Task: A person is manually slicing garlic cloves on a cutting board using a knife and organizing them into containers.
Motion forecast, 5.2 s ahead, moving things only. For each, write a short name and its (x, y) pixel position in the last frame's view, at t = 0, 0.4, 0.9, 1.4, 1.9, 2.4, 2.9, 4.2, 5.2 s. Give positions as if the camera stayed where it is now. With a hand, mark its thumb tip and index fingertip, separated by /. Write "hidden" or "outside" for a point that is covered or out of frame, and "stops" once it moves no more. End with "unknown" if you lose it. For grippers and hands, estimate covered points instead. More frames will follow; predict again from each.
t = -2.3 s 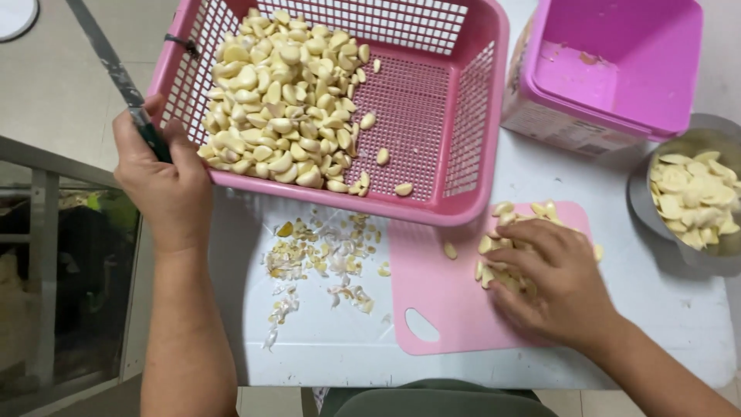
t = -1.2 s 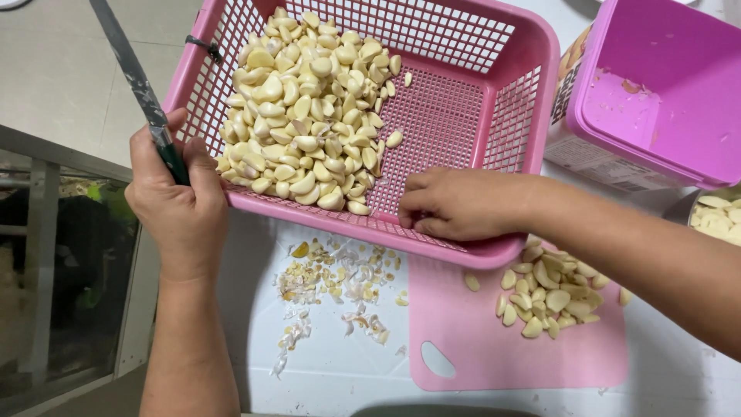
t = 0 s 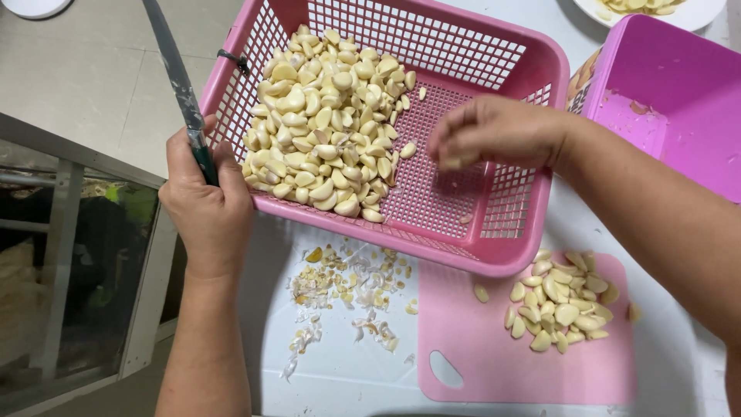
knife with dark green handle: (188, 107) (189, 105) (189, 110) (187, 103) (184, 106) (294, 170) (516, 236) (518, 351) (523, 364)
pink plastic basket of garlic: (388, 127) (385, 130) (379, 130) (379, 125) (377, 131) (388, 139) (373, 160) stops
handful of garlic cloves: (454, 162) (418, 139) (468, 225) (482, 149) (469, 186) (642, 306) (582, 327) hidden hidden
left hand: (214, 148)/(210, 119) (220, 149)/(215, 124) (219, 150)/(213, 127) (220, 151)/(213, 125) (218, 152)/(215, 128) (320, 191)/(322, 176) (506, 252)/(503, 228) (505, 375)/(516, 331) (496, 376)/(518, 343)
right hand: (446, 159)/(433, 164) (410, 161)/(408, 148) (478, 228)/(476, 230) (479, 178)/(479, 175) (473, 187)/(473, 195) (603, 315)/(604, 302) (587, 321)/(572, 301) (525, 328)/(522, 300) (513, 341)/(509, 307)

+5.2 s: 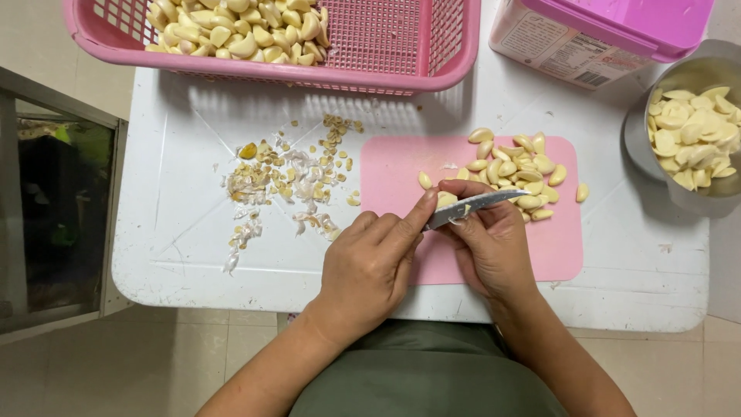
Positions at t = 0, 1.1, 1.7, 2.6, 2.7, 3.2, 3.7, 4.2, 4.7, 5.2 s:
knife with dark green handle: (440, 218) (435, 215) (415, 213) (431, 225) (430, 223) (392, 197) (421, 222) (368, 209) (408, 223) (359, 216)
peeled garlic clove: (446, 200) (438, 205) (441, 207) (441, 205) (444, 204) (440, 205) (436, 208) (431, 209) (428, 205) (409, 220)
left hand: (415, 235)/(434, 196) (404, 238)/(427, 200) (395, 237)/(413, 193) (414, 248)/(430, 202) (415, 246)/(434, 206) (379, 224)/(396, 186) (399, 248)/(422, 206) (357, 235)/(365, 189) (395, 250)/(410, 206) (353, 242)/(354, 201)
right hand: (446, 213)/(445, 185) (435, 219)/(438, 191) (449, 214)/(444, 192) (445, 214)/(442, 190) (451, 214)/(448, 189) (448, 218)/(452, 183) (439, 226)/(452, 173) (436, 223)/(451, 191) (431, 221)/(443, 188) (413, 228)/(410, 211)

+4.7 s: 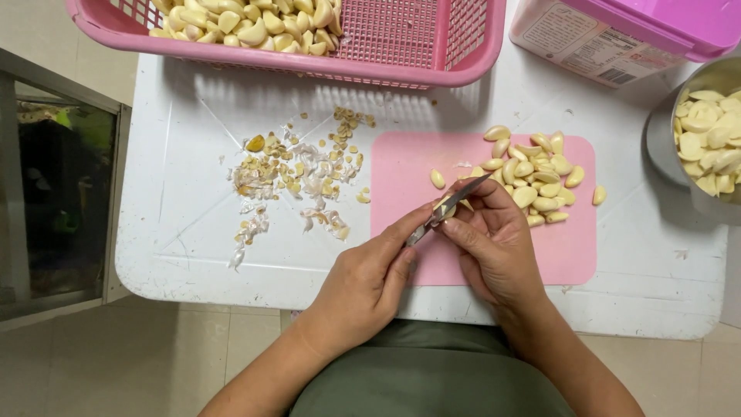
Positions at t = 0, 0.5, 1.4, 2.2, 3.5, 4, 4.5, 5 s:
knife with dark green handle: (426, 226) (372, 215) (385, 235) (383, 226) (362, 221) (383, 222) (416, 224) (419, 224)
peeled garlic clove: (445, 206) (424, 220) (410, 211) (414, 212) (402, 58) stops
peeled garlic clove: (438, 180) (438, 180) (438, 180) (438, 180) (440, 195) (448, 194) (439, 200) (433, 202)
left hand: (411, 254)/(428, 208) (365, 242)/(367, 199) (354, 296)/(380, 234) (333, 291)/(378, 220) (339, 280)/(350, 212) (374, 253)/(376, 202) (402, 252)/(408, 202) (408, 251)/(415, 205)
right hand: (448, 224)/(462, 189) (428, 230)/(425, 211) (412, 218)/(410, 208) (416, 217)/(410, 202) (444, 201)/(438, 190) (455, 194)/(442, 191) (443, 201)/(433, 186) (435, 205)/(428, 195)

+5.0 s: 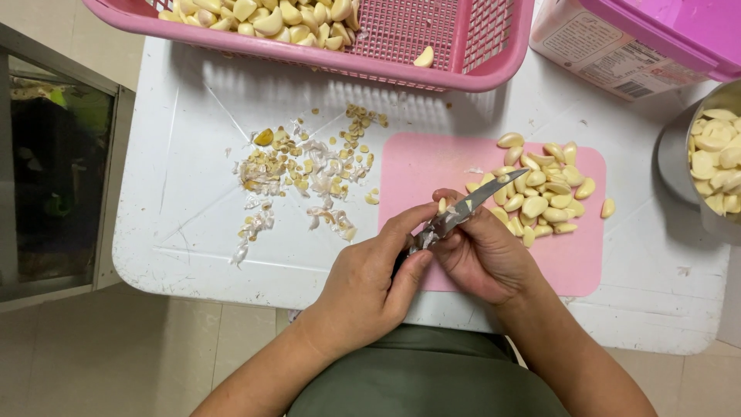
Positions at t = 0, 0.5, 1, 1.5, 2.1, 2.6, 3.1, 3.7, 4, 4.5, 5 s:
knife with dark green handle: (434, 231) (434, 228) (393, 208) (408, 229) (424, 230) (416, 224) (417, 235) (377, 215) (373, 217) (375, 218) (408, 237)
peeled garlic clove: (442, 206) (440, 207) (442, 205) (434, 209) (441, 210) (433, 212) (438, 218) (484, 143) (435, 39) (453, 73) (453, 73)
peeled garlic clove: hidden hidden hidden hidden hidden hidden hidden hidden (483, 196) (482, 190) (497, 188)
left hand: (421, 257)/(431, 210) (419, 248)/(427, 211) (385, 228)/(398, 195) (393, 256)/(395, 211) (411, 255)/(428, 217) (406, 243)/(426, 215) (406, 249)/(430, 221) (371, 233)/(388, 204) (366, 241)/(375, 219) (367, 240)/(372, 212) (397, 256)/(407, 221)
right hand: (445, 209)/(438, 198) (445, 215)/(435, 207) (452, 210)/(444, 197) (429, 226)/(434, 206) (433, 222)/(434, 210) (429, 223)/(435, 210) (429, 228)/(436, 210) (471, 153)/(475, 121) (445, 49)/(429, 41) (489, 181)/(480, 174) (506, 191)/(492, 165)

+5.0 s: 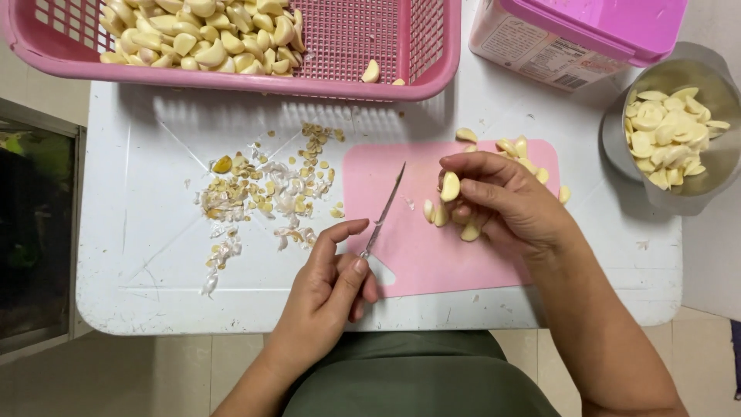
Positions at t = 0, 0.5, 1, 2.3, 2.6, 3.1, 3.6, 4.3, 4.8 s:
knife with dark green handle: (370, 243) (348, 256) (367, 251) (372, 243) (371, 238) (383, 243) (406, 252) (412, 239) (407, 232)
peeled garlic clove: (450, 185) (388, 227) (387, 225) hidden hidden hidden hidden hidden hidden
left hand: (361, 263)/(369, 228) (342, 284)/(349, 241) (340, 308)/(362, 248) (345, 293)/(365, 224) (367, 265)/(368, 218) (377, 265)/(382, 225) (403, 267)/(401, 222) (405, 257)/(409, 221) (400, 248)/(407, 222)
right hand: (460, 187)/(445, 164) (388, 235)/(385, 220) (389, 233)/(393, 224) (433, 215)/(422, 203) (427, 217)/(418, 209) (428, 230)/(430, 210) (421, 226)/(411, 208) (431, 233)/(421, 224) (430, 225)/(425, 221)

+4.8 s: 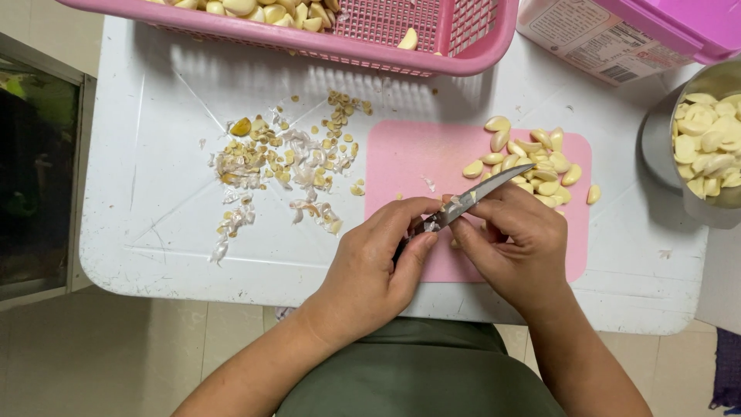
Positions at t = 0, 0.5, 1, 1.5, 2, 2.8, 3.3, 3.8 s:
knife with dark green handle: (440, 219) (456, 233) (453, 235) (436, 229) (357, 183) (429, 214) (433, 220) (427, 215)
peeled garlic clove: hidden (501, 222) (497, 228) (496, 219) (497, 211) (491, 210) hidden hidden
peeled garlic clove: (448, 200) (459, 214) (457, 221) (457, 211) (458, 206) (450, 207) (448, 212) (445, 206)
left hand: (430, 235)/(441, 209) (440, 253)/(449, 225) (434, 256)/(447, 230) (416, 249)/(432, 224) (348, 204)/(359, 169) (411, 238)/(433, 205) (419, 239)/(437, 207) (418, 231)/(435, 205)
right hand: (458, 214)/(454, 208) (472, 226)/(454, 197) (460, 229)/(446, 211) (458, 218)/(446, 202) (459, 218)/(453, 196) (443, 218)/(442, 200) (440, 221)/(441, 193) (439, 214)/(443, 204)

